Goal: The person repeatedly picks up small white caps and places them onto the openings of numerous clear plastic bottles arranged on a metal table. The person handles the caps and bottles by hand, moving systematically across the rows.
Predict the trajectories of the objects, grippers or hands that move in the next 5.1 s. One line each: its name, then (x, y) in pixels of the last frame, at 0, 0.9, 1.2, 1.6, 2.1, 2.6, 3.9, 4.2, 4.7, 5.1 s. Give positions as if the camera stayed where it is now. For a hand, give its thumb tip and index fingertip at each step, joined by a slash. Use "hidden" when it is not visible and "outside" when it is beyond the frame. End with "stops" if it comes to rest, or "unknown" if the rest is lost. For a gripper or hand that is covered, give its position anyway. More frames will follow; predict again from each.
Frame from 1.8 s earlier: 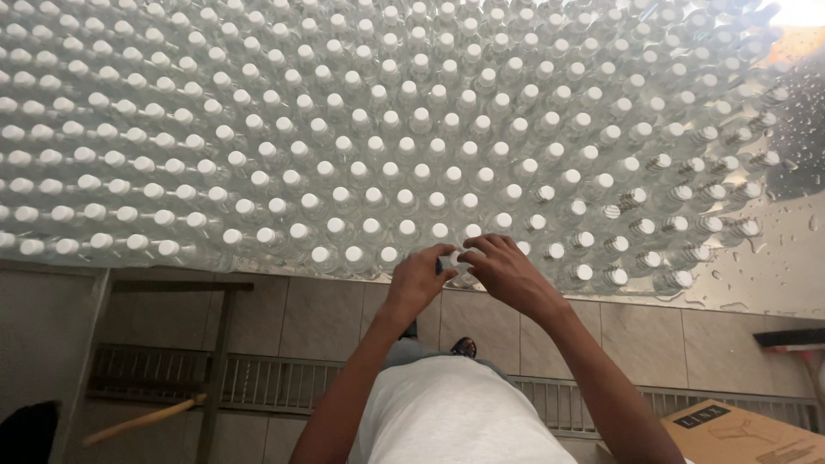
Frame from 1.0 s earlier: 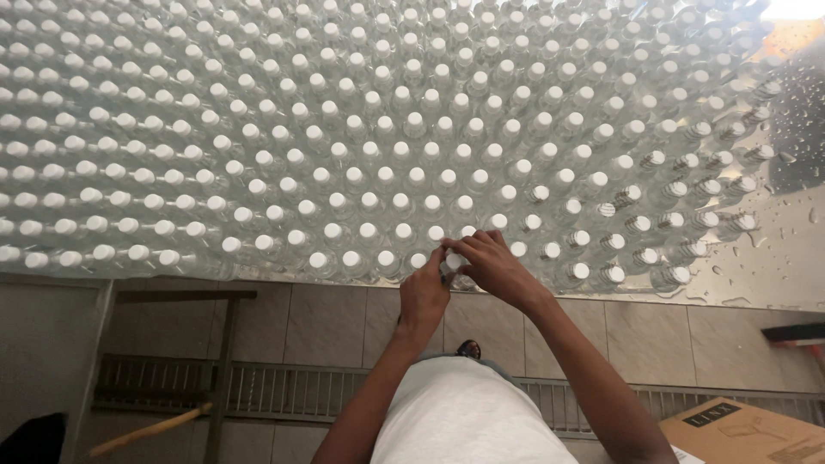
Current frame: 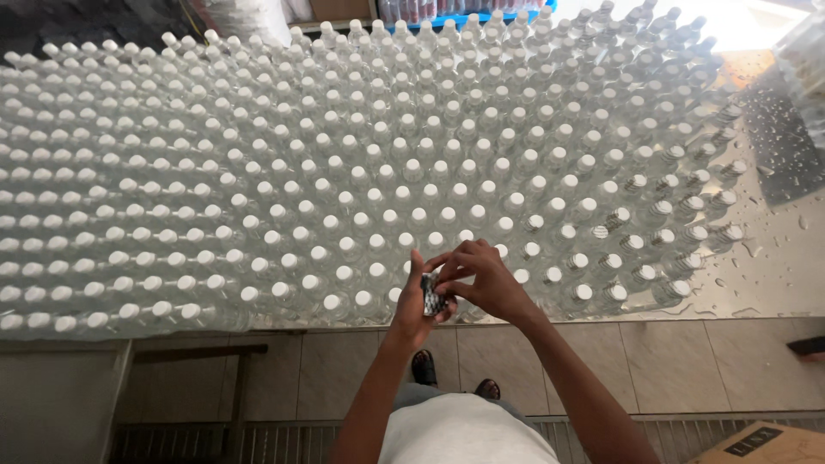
bunch of dark printed plastic seal bands: (432, 296) (444, 250) (461, 250) (497, 238) (584, 220) (605, 194) (711, 86) (699, 93) (702, 105) (706, 102)
clear plastic seal band: hidden (478, 246) (499, 241) (533, 241) (618, 226) (639, 205) (743, 90) (725, 95) (724, 100) (719, 101)
left hand: (411, 254)/(453, 259) (475, 251)/(474, 252) (488, 249)/(492, 248) (530, 238)/(525, 237) (615, 228)/(614, 222) (636, 214)/(626, 209) (737, 94)/(728, 91) (724, 102)/(716, 95) (712, 115)/(709, 99) (711, 113)/(708, 97)
right hand: (439, 291)/(444, 280) (482, 243)/(491, 218) (490, 247)/(501, 223) (529, 249)/(531, 214) (611, 241)/(611, 214) (644, 213)/(643, 197) (756, 92)/(755, 86) (738, 99)/(737, 94) (745, 104)/(742, 83) (730, 111)/(721, 85)

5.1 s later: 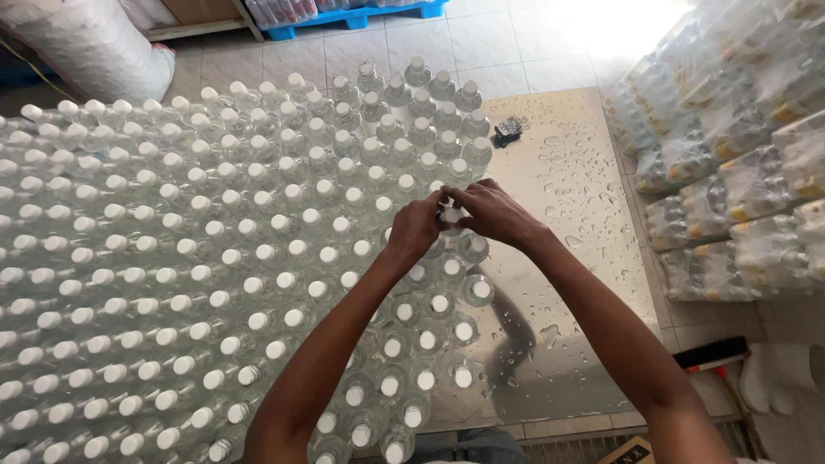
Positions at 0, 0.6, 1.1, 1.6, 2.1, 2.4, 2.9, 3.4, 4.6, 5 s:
bunch of dark printed plastic seal bands: (431, 218) (418, 226) (406, 234) (408, 249) (394, 257) (386, 234) (381, 232) (383, 230) (397, 232) (401, 232)
clear plastic seal band: hidden hidden hidden hidden (410, 234) (421, 228) (422, 229) (422, 228) (427, 236) (428, 239)
left hand: (446, 225)/(446, 203) (447, 224)/(448, 208) (397, 187)/(425, 201) (402, 203)/(435, 223) (394, 215)/(424, 226) (415, 231)/(417, 225) (420, 236)/(409, 213) (417, 231)/(411, 225) (426, 239)/(418, 232) (425, 245)/(420, 234)
right hand: (456, 229)/(445, 198) (453, 230)/(453, 211) (432, 222)/(433, 211) (415, 246)/(419, 230) (418, 228)/(412, 215) (420, 232)/(416, 207) (426, 243)/(414, 206) (424, 245)/(419, 217) (433, 234)/(428, 231) (431, 249)/(434, 243)

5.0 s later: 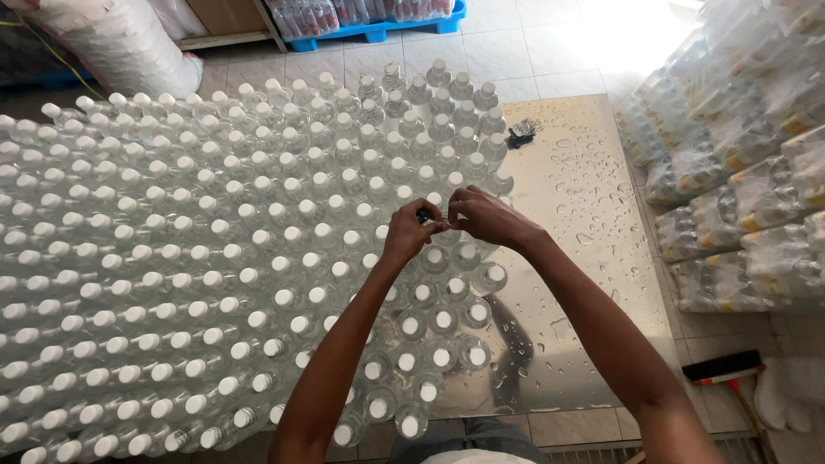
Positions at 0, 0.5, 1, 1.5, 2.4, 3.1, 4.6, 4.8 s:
bunch of dark printed plastic seal bands: (423, 215) (424, 221) (431, 228) hidden hidden hidden (338, 251) (340, 248)
left hand: (445, 227)/(441, 217) (446, 230)/(444, 215) (441, 235)/(442, 217) (443, 234)/(442, 223) (438, 237)/(439, 229) (438, 235)/(440, 229) (364, 246)/(370, 250) (368, 251)/(370, 250)
right hand: (452, 231)/(454, 225) (450, 229)/(451, 224) (451, 237)/(458, 233) (453, 238)/(444, 215) (452, 244)/(445, 221) (454, 249)/(443, 223) (375, 256)/(372, 234) (377, 254)/(375, 239)

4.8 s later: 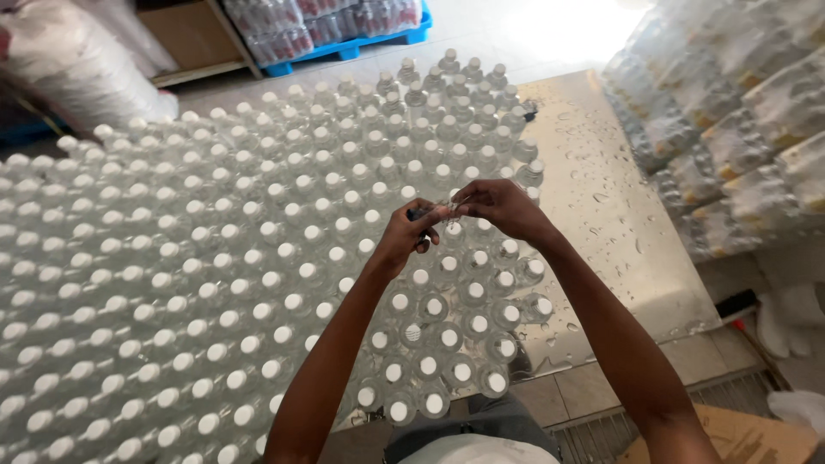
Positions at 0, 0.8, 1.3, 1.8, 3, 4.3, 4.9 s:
bunch of dark printed plastic seal bands: (415, 214) (440, 213) (428, 199) (428, 210) (418, 210) (433, 226) hidden
clear plastic seal band: (454, 209) (473, 220) (459, 191) (455, 202) (452, 207) (446, 227) (450, 227)
left hand: (445, 211)/(441, 212) (467, 212)/(467, 212) (455, 190)/(453, 194) (455, 210)/(451, 205) (449, 212)/(445, 209) (446, 240)/(448, 224) (450, 237)/(446, 225)
right hand: (458, 210)/(451, 198) (474, 218)/(460, 204) (462, 204)/(457, 184) (463, 211)/(450, 199) (459, 208)/(456, 203) (459, 241)/(456, 229) (458, 239)/(450, 216)

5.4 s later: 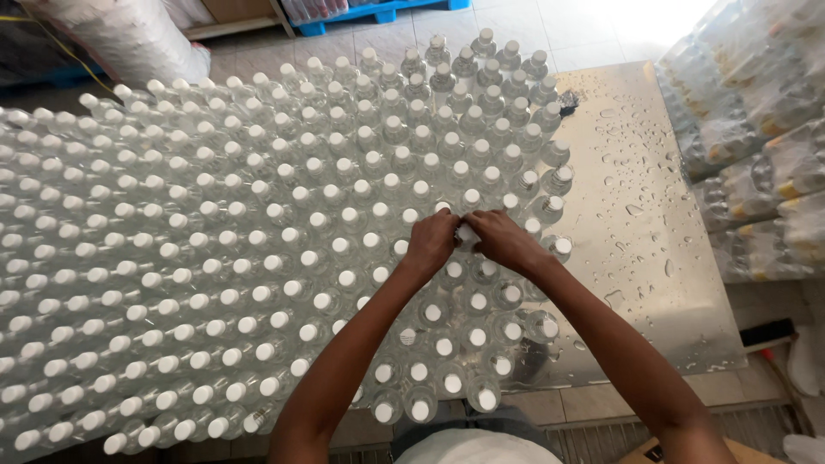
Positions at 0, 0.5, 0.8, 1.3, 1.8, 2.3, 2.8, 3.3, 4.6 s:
bunch of dark printed plastic seal bands: hidden (419, 220) (391, 244) (388, 266) (410, 276) (393, 245) (390, 247) (402, 227) hidden
left hand: (459, 244)/(458, 229) (450, 229)/(447, 216) (421, 239)/(424, 230) (380, 228)/(407, 233) (409, 225)/(431, 247) (423, 234)/(420, 238) (421, 244)/(418, 237) (427, 234)/(423, 221) (421, 246)/(425, 235)
right hand: (474, 253)/(465, 225) (468, 249)/(467, 230) (466, 254)/(457, 227) (465, 250)/(457, 238) (415, 264)/(414, 260) (429, 231)/(435, 216) (426, 243)/(425, 222) (430, 229)/(424, 220) (427, 260)/(436, 247)

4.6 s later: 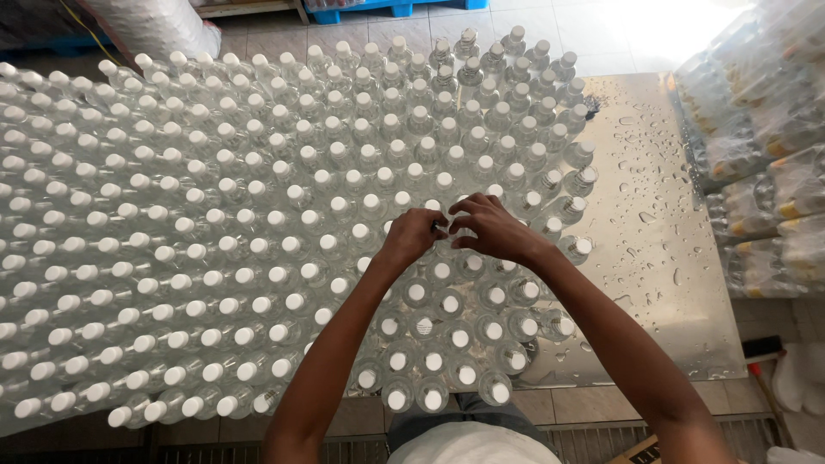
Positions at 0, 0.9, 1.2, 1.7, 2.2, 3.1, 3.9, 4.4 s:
bunch of dark printed plastic seal bands: hidden hidden hidden hidden hidden (421, 221) (397, 236) (380, 242)
clear plastic seal band: hidden hidden hidden hidden hidden hidden (433, 229) (415, 233)
left hand: (442, 236)/(446, 226) (446, 238)/(443, 229) (443, 238)/(442, 232) (445, 239)/(443, 234) (454, 238)/(454, 224) (454, 229)/(440, 208) (422, 228)/(429, 223) (411, 234)/(410, 234)
right hand: (451, 250)/(460, 238) (457, 242)/(450, 218) (454, 247)/(446, 220) (462, 247)/(449, 221) (448, 244)/(445, 223) (458, 239)/(457, 217) (444, 223)/(436, 217) (416, 241)/(418, 218)

